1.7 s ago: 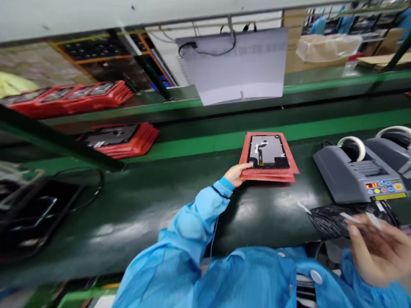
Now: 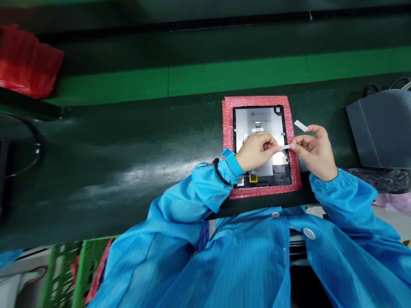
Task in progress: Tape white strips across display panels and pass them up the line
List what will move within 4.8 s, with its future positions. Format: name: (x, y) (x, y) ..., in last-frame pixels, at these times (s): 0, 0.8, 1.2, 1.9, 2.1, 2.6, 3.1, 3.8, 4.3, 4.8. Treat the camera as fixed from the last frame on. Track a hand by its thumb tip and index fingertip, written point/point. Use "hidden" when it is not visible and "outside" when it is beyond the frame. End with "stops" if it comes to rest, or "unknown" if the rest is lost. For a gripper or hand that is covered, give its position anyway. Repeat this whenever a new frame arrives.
white tape strip: (301, 126) (298, 128) (297, 129) (300, 128) (295, 133) (284, 138) (283, 140) (282, 142) (202, 139) (202, 139)
left hand: (281, 147)/(276, 150) (280, 145)/(275, 150) (280, 145)/(275, 151) (270, 140)/(267, 136) (271, 129)/(270, 132) (278, 135)/(276, 140) (277, 137)/(274, 142) (278, 140)/(274, 144) (277, 140)/(278, 137) (246, 132)/(235, 132)
right hand: (287, 144)/(305, 132) (285, 144)/(301, 133) (286, 145)/(300, 134) (289, 147)/(305, 132) (291, 150)/(303, 136) (289, 143)/(292, 136) (284, 138)/(288, 142) (286, 141)/(288, 144) (286, 139)/(292, 139) (294, 142)/(293, 138)

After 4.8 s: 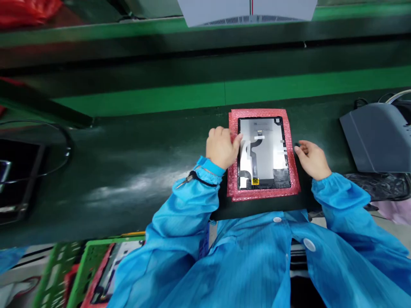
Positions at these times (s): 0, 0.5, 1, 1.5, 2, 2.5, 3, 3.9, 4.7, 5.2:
display panel on pink bubble wrap: (263, 152) (233, 145) (191, 152) stops
white tape strip: hidden hidden hidden outside outside outside (343, 147) (292, 135) (289, 138) (296, 136)
white tape strip: hidden hidden hidden hidden hidden (408, 176) (317, 169) (283, 153) (282, 155) (280, 155)
left hand: (249, 140)/(239, 140) (202, 144)/(205, 148) (165, 149)/(162, 156) (229, 156)/(221, 153) (245, 167)/(238, 161) (251, 160)/(243, 153) (309, 165)/(302, 164) (279, 152)/(275, 156) (277, 153)/(274, 159) (269, 145)/(269, 145)
right hand: (293, 148)/(292, 146) (246, 143)/(253, 131) (263, 174)/(263, 173) outside/(405, 182) outside outside (311, 169)/(335, 153) (283, 151)/(298, 140) (281, 153)/(294, 141) (289, 150)/(299, 141)

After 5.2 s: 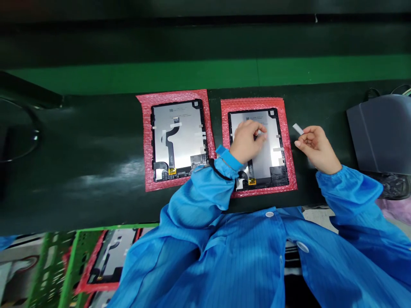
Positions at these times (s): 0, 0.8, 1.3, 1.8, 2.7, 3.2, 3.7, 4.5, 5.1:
display panel on pink bubble wrap: (258, 149) (258, 149) (258, 149) (258, 149) (260, 150) (261, 149) (258, 149) (161, 136) (168, 140)
white tape strip: (298, 129) (281, 142) (279, 143) (279, 144) (200, 133) stops
left hand: (268, 137)/(267, 137) (275, 139)/(272, 144) (274, 140)/(271, 145) (275, 142)/(271, 145) (234, 151)/(232, 157) (232, 151)/(233, 155) (235, 149)/(234, 156) (134, 130)/(142, 143) (143, 141)/(128, 137)
right hand: (289, 145)/(301, 135) (280, 142)/(286, 144) (283, 143)/(284, 146) (278, 143)/(288, 147) (278, 144)/(287, 143) (278, 140)/(285, 142) (280, 140)/(277, 130) (173, 119)/(174, 94) (185, 126)/(192, 110)

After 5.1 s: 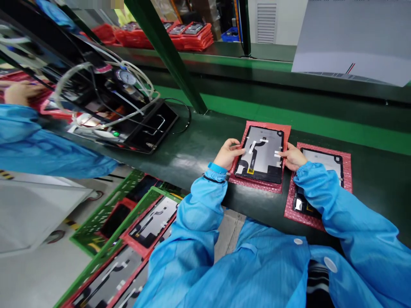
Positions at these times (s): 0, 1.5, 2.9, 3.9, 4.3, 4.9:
white tape strip: hidden outside outside (369, 179) (357, 177) (353, 177)
white tape strip: hidden hidden outside (345, 191) (337, 188) (336, 189)
right hand: (273, 149)/(277, 140) outside outside (349, 190)/(369, 185) (338, 187)/(358, 183) (338, 188)/(353, 182)

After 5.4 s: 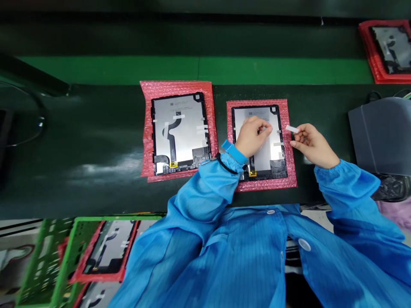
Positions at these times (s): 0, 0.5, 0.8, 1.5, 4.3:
stack of display panels on pink bubble wrap: (390, 50) (390, 50) (390, 50) (390, 50) (315, 51)
white tape strip: (292, 129) (283, 137) (281, 138) (280, 140) hidden
left hand: (270, 131)/(270, 133) (277, 135)/(273, 139) (276, 135)/(273, 139) (276, 138)/(271, 141) (300, 51)/(299, 57)
right hand: (287, 144)/(295, 134) (286, 138)/(288, 138) (284, 137)/(285, 140) (282, 139)/(285, 142) (327, 52)/(325, 61)

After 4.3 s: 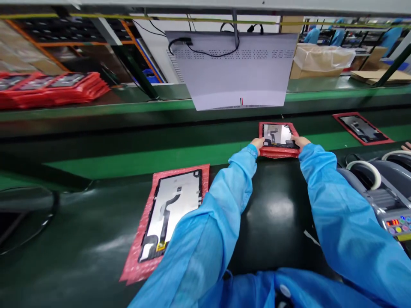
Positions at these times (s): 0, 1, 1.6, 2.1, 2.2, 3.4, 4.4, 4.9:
stack of display panels on pink bubble wrap: (278, 137) (258, 204) stops
white tape strip: hidden (397, 240) outside outside outside (291, 186) (286, 185) (284, 190)
white tape strip: hidden hidden hidden (389, 230) (397, 237) (280, 200) (279, 201) (276, 203)
left hand: (269, 136)/(270, 138) (248, 225)/(243, 211) (265, 221)/(265, 213) (269, 218)/(269, 211) (273, 219)/(272, 212) (275, 199)/(273, 204) (272, 200)/(271, 205) (267, 191)/(268, 192)
right hand: (287, 133)/(289, 137) (408, 246)/(396, 248) outside (395, 233)/outside (402, 242)/outside (280, 201)/(296, 189) (277, 201)/(290, 186) (282, 205)/(289, 191)

